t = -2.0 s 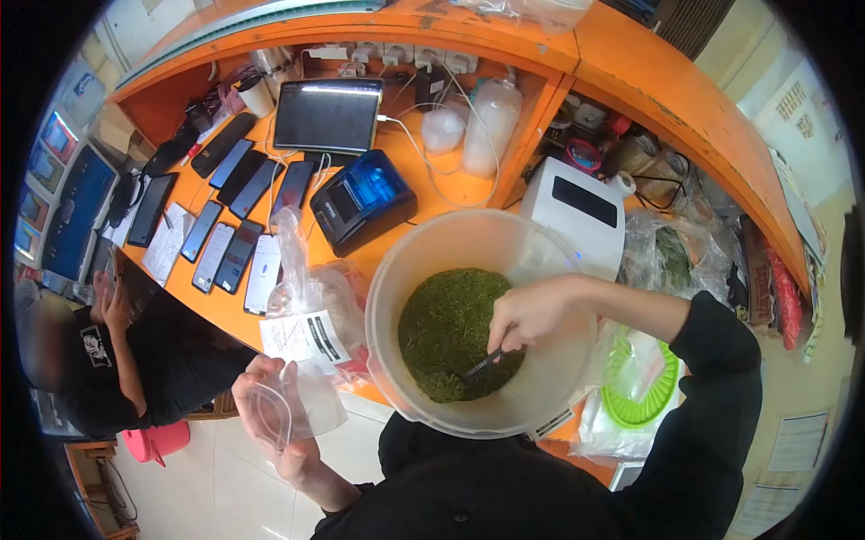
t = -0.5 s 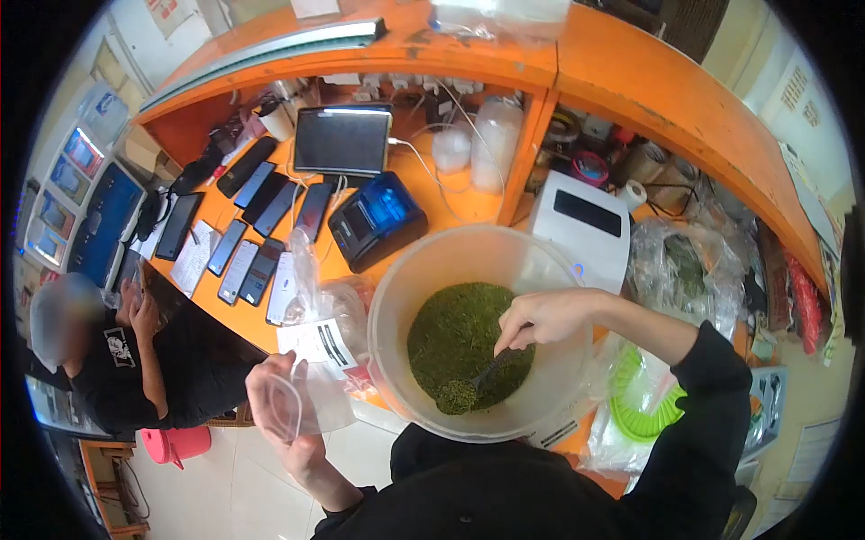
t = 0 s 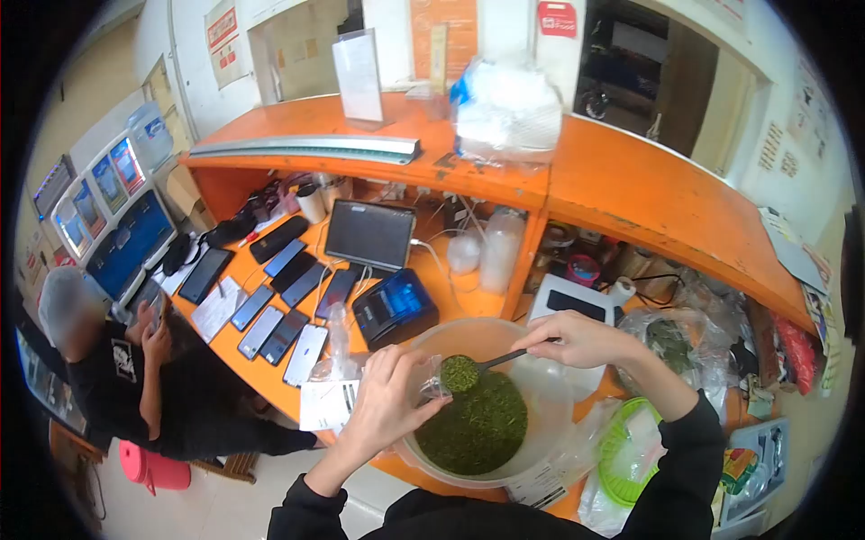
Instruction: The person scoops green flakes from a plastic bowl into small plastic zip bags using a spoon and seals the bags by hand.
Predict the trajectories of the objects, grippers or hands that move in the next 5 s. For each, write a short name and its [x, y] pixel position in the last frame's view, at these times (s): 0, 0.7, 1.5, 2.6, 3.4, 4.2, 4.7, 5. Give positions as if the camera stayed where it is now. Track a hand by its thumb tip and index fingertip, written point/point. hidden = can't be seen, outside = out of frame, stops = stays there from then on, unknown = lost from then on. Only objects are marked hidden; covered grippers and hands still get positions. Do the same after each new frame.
black spoon: [492, 362] [513, 339] [496, 410] [496, 410] [496, 410] hidden hidden hidden
small clear zip bag: [427, 383] [464, 371] [459, 390] [578, 374] hidden hidden hidden hidden
small clear zip bag: hidden hidden hidden hidden [645, 455] [465, 385] [459, 385] [472, 386]
left hand: [441, 399]/[426, 358] [480, 385]/[476, 332] [476, 394]/[483, 386] [491, 428]/[484, 363] [474, 409]/[481, 351] [454, 398]/[463, 396] [476, 408]/[470, 405] [454, 387]/[448, 385]
right hand: [535, 355]/[514, 351] [554, 358]/[539, 339] [488, 376]/[485, 369] [613, 370]/[606, 357] [668, 456]/[668, 459] [474, 403]/[467, 365] [483, 398]/[475, 378] [496, 391]/[486, 379]

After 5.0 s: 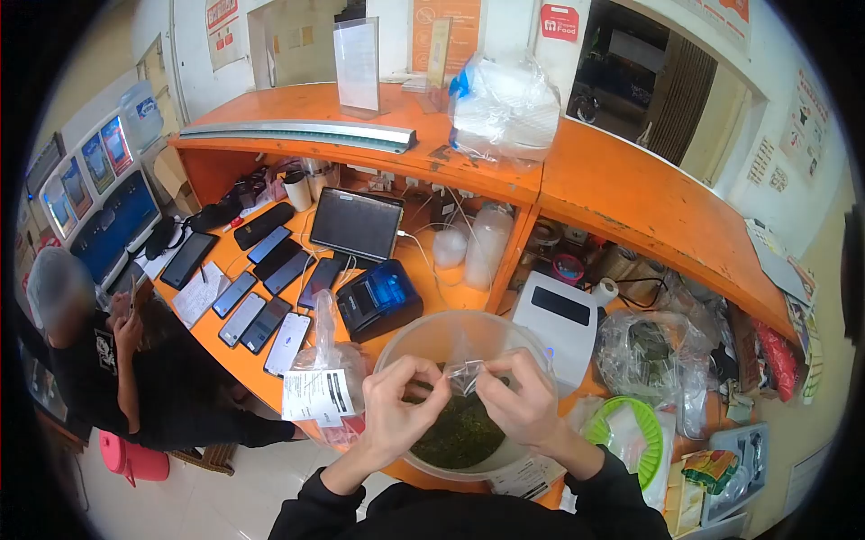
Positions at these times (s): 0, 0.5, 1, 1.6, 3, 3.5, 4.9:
black spoon: hidden hidden [459, 406] [467, 432] [480, 349] [509, 334] [523, 359]
small clear zip bag: [462, 377] [456, 385] [382, 389] [351, 387] [410, 377] [447, 353] [440, 373]
left hand: [444, 377]/[438, 375] [457, 401]/[462, 344] [405, 413]/[381, 351] [361, 416]/[336, 349] [417, 395]/[412, 341] [461, 368]/[475, 337] [462, 385]/[468, 365]
right hand: [486, 382]/[477, 369] [459, 392]/[455, 371] [480, 411]/[472, 401] [502, 432]/[497, 437] [528, 342]/[508, 349] [548, 348]/[532, 324] [570, 363]/[547, 341]

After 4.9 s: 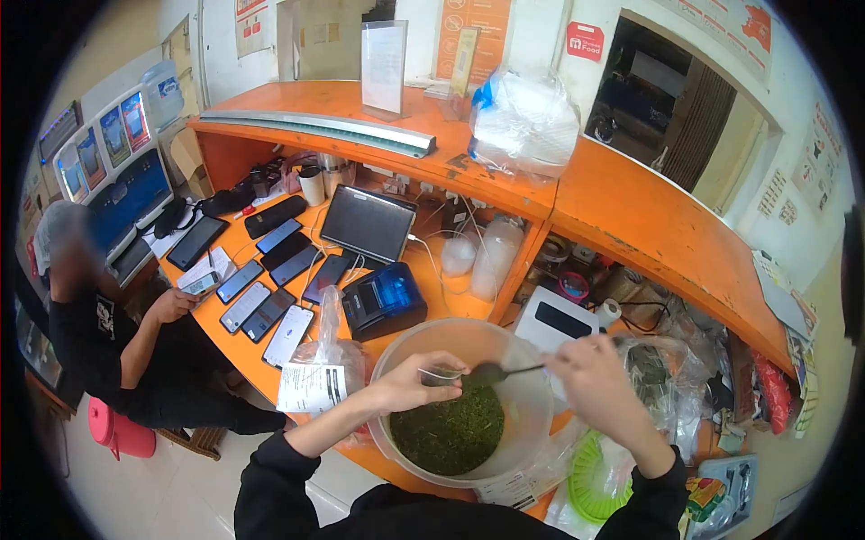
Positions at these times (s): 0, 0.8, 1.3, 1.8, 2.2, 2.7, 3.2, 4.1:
black spoon: [524, 370] hidden hidden [461, 417] stops
small clear zip bag: [439, 378] [457, 404] [455, 398] [455, 395] [452, 379] [463, 385] [498, 406] hidden
left hand: [461, 392]/[468, 373] [441, 400]/[441, 393] [441, 400]/[441, 395] [451, 393]/[452, 383] [464, 384]/[467, 371] [457, 382]/[466, 375] [473, 399]/[489, 385] [459, 370]/[481, 387]
right hand: [569, 379]/[548, 355] [485, 416]/[476, 409] [488, 407]/[470, 370] [483, 382]/[484, 378] [481, 380]/[477, 374] [488, 382]/[486, 375] [528, 385]/[522, 379] [464, 415]/[462, 370]

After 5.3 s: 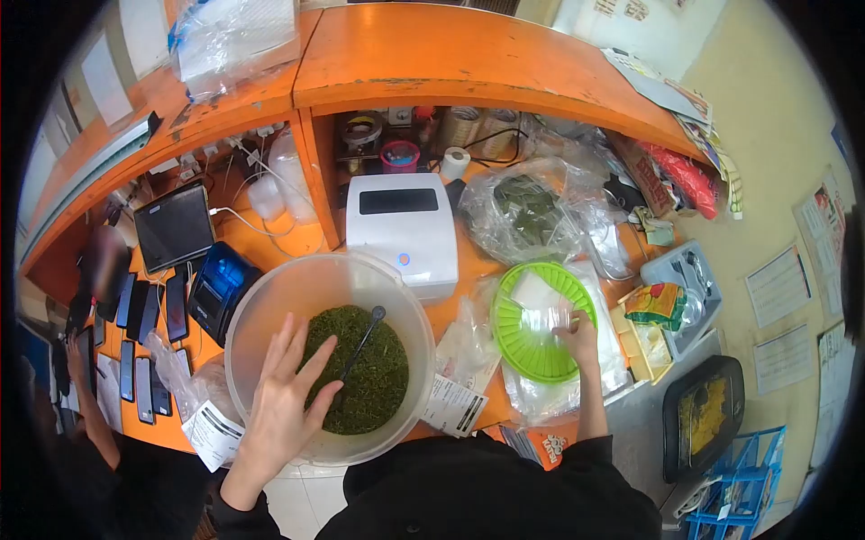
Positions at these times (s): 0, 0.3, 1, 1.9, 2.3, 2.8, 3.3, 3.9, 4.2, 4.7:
black spoon: [354, 356] [354, 356] hidden hidden hidden hidden [335, 368] [364, 379] [365, 378] [372, 378]
small clear zip bag: [546, 320] [546, 309] [301, 373] [266, 372] [273, 351] [264, 386] [202, 438] [195, 466] [192, 478] [190, 475]
left hand: [327, 387]/[332, 345] [340, 408]/[339, 360] [294, 391]/[295, 376] [308, 394]/[299, 396] [286, 378]/[280, 397] [297, 396]/[247, 348] [234, 464]/[178, 403] unknown
right hand: [556, 332]/[571, 316] [577, 299]/[577, 293] [320, 372]/[278, 347] [311, 383]/[300, 374] [303, 369]/[283, 360] [277, 385]/[266, 361] [349, 352]/[349, 349] [368, 350]/[356, 365] stops

